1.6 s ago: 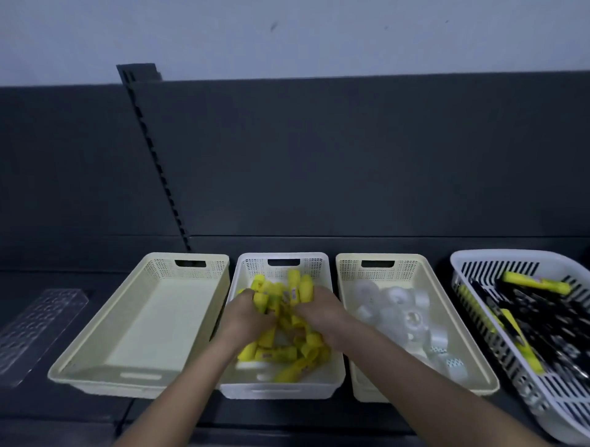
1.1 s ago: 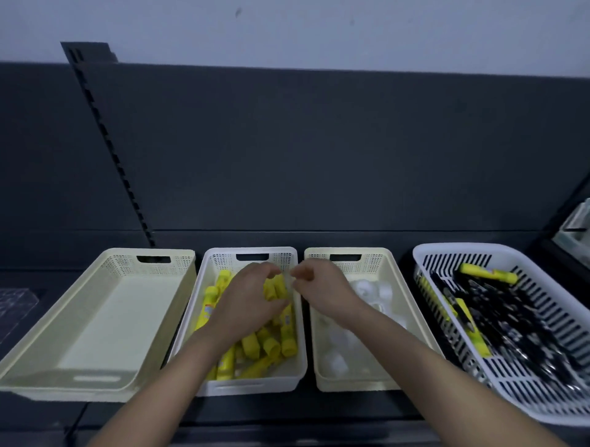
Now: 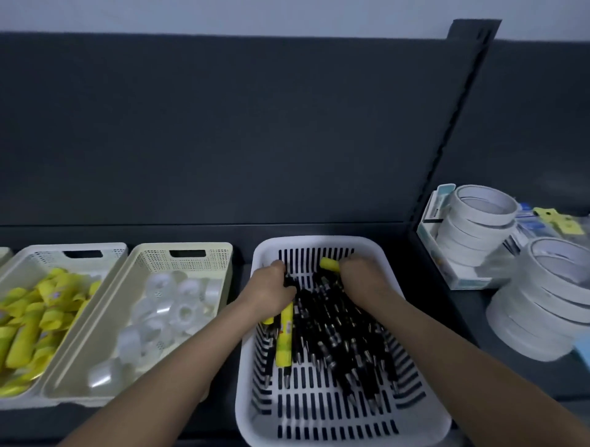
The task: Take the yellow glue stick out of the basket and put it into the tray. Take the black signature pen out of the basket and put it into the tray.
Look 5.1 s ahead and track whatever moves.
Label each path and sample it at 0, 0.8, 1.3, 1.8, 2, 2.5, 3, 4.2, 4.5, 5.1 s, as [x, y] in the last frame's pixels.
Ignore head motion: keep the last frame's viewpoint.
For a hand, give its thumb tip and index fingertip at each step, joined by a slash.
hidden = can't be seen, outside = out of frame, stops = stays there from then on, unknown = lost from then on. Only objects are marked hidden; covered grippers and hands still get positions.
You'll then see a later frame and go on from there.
yellow glue stick: [334, 266] [351, 261] [350, 264] [352, 275] [352, 277] [288, 267] [28, 292] hidden hidden hidden
yellow glue stick: [268, 319] [291, 312] [304, 273] [303, 312] [300, 306] [248, 288] [60, 289] hidden hidden hidden
yellow glue stick: [285, 334] [285, 334] [285, 334] [294, 345] [293, 338] [262, 288] [69, 288] hidden hidden hidden
left hand: [292, 283]/[285, 278] [293, 303]/[287, 290] [317, 265]/[306, 261] [313, 339]/[300, 318] [303, 327]/[294, 313] [261, 275]/[258, 275] [59, 279]/[63, 272] [75, 290]/[79, 269] [177, 296]/[180, 276] [309, 318]/[301, 307]
right hand: [352, 273]/[345, 276] [342, 274]/[351, 274] [340, 278]/[345, 275] [340, 285]/[347, 282] [339, 287]/[346, 284] [287, 267]/[289, 275] [104, 277]/[91, 283] [126, 295]/[131, 279] [240, 309]/[241, 295] [341, 307]/[351, 293]

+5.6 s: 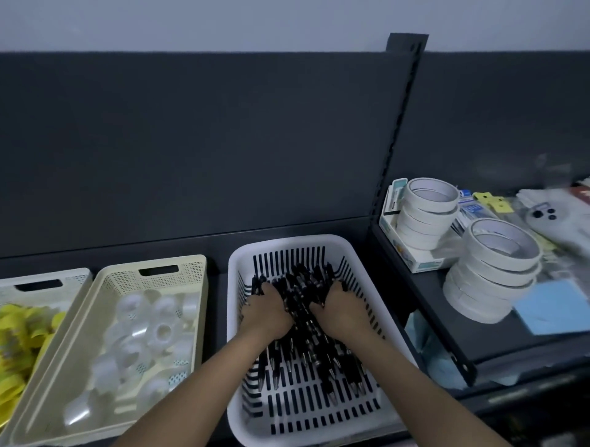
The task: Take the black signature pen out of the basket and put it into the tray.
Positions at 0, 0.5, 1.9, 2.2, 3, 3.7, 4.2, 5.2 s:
bunch of black pens: [275, 327] [288, 320] [186, 295] [24, 327] outside outside hidden hidden
bunch of black pens: [330, 323] [326, 320] [242, 286] [107, 304] outside outside hidden hidden
left hand: [288, 316]/[267, 293] [293, 314]/[265, 286] [201, 283]/[205, 277] [49, 306]/[40, 300] outside outside outside [290, 313]/[277, 309]
right hand: [310, 300]/[335, 286] [309, 305]/[327, 292] [229, 283]/[218, 276] [87, 301]/[74, 294] outside outside outside [326, 297]/[338, 302]

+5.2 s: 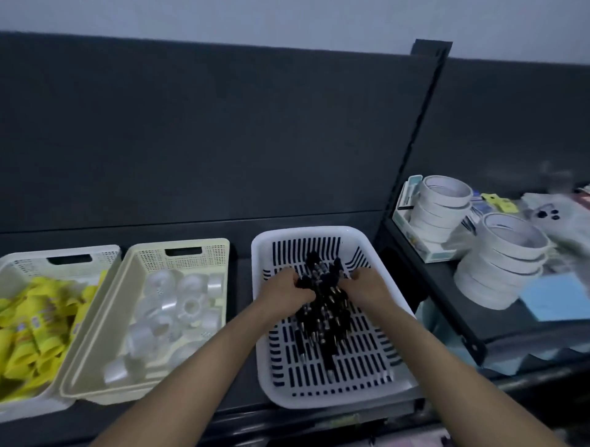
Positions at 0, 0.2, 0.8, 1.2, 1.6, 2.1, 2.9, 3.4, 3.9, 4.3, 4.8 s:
bunch of black pens: [304, 309] [306, 310] [307, 315] [318, 315] [301, 285] [201, 264] outside outside hidden hidden hidden
bunch of black pens: [336, 300] [334, 296] [331, 286] [353, 277] [354, 271] [253, 255] outside outside hidden hidden hidden
left hand: [312, 293]/[301, 288] [310, 302]/[306, 302] [330, 305]/[293, 280] [328, 301]/[300, 277] [308, 271]/[304, 271] [208, 242]/[203, 236] outside outside outside [35, 265]/[42, 256] [244, 274]/[245, 261]
right hand: [342, 282]/[356, 286] [320, 273]/[336, 287] [325, 285]/[328, 286] [343, 277]/[343, 276] [342, 270]/[341, 268] [236, 259]/[237, 255] outside outside outside [87, 265]/[91, 255] [317, 286]/[315, 290]

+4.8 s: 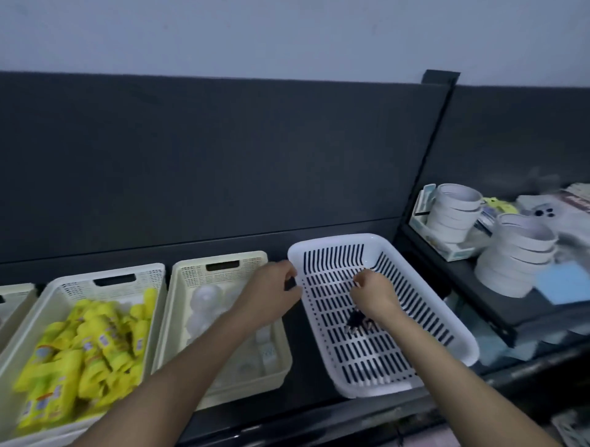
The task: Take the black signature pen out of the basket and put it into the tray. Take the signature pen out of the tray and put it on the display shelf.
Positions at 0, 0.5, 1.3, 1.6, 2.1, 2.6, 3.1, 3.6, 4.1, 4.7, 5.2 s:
small bunch of black pens: [360, 317] [365, 304] [279, 293] [146, 336] outside outside hidden hidden hidden hidden hidden
cream plastic tray: [13, 309] [13, 309] [13, 309] [13, 309] [13, 309] outside outside outside outside outside outside
left hand: [299, 281]/[296, 269] [329, 290]/[324, 279] [218, 309]/[213, 291] [64, 371]/[64, 351] outside outside outside outside outside outside outside
right hand: [358, 288]/[357, 292] [352, 307]/[362, 306] [254, 278]/[261, 282] [121, 319]/[123, 324] outside outside outside outside outside outside outside

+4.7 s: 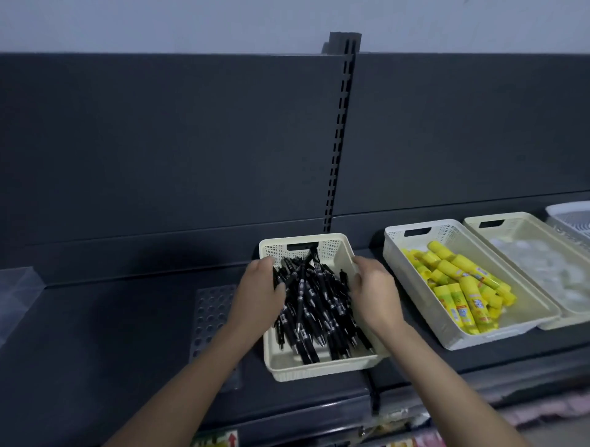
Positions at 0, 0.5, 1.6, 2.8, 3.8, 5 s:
small bunch of black pens: hidden [294, 296] [284, 267] [125, 291] [133, 297] [136, 292]
black signature pen: hidden hidden [326, 270] [215, 253] [201, 275] [179, 274]
left hand: [278, 280]/[273, 257] [307, 284]/[283, 266] [288, 252]/[290, 249] [117, 263]/[123, 265] [130, 267]/[137, 269] [146, 265]/[148, 270]
right hand: [362, 277]/[351, 266] [342, 279]/[327, 275] [332, 266]/[329, 268] [207, 259]/[210, 257] [199, 280]/[200, 279] [166, 309]/[166, 309]

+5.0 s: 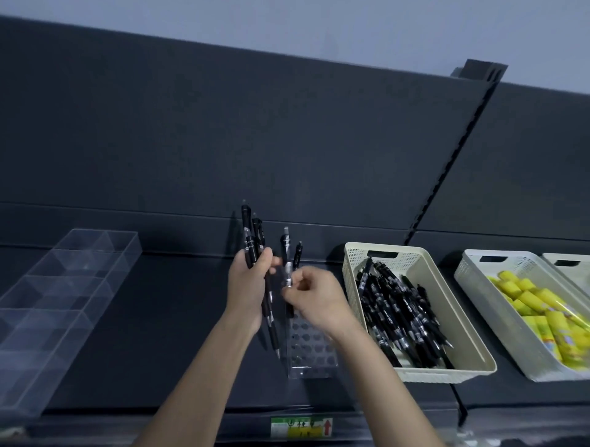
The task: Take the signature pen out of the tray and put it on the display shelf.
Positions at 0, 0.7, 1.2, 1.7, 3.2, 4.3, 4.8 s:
small bunch of black pens: [258, 272] [253, 288] [255, 285] [289, 260] [298, 274] [271, 274] [287, 248]
black signature pen: [288, 271] [312, 258] [305, 264] hidden hidden [310, 260] [310, 260]
black signature pen: hidden hidden hidden [320, 239] hidden [320, 260] [320, 260]
black signature pen: hidden hidden hidden hidden [335, 229] [328, 261] [328, 261]
left hand: [269, 248]/[270, 254] [260, 262]/[260, 263] [262, 258]/[265, 268] [305, 258]/[305, 260] [317, 250]/[317, 271] [261, 233]/[280, 247] [278, 221]/[298, 228]
right hand: [284, 292]/[287, 292] [308, 264]/[309, 265] [306, 273]/[306, 272] [310, 240]/[320, 249] [329, 217]/[343, 230] [328, 261]/[335, 251] [305, 302]/[308, 305]

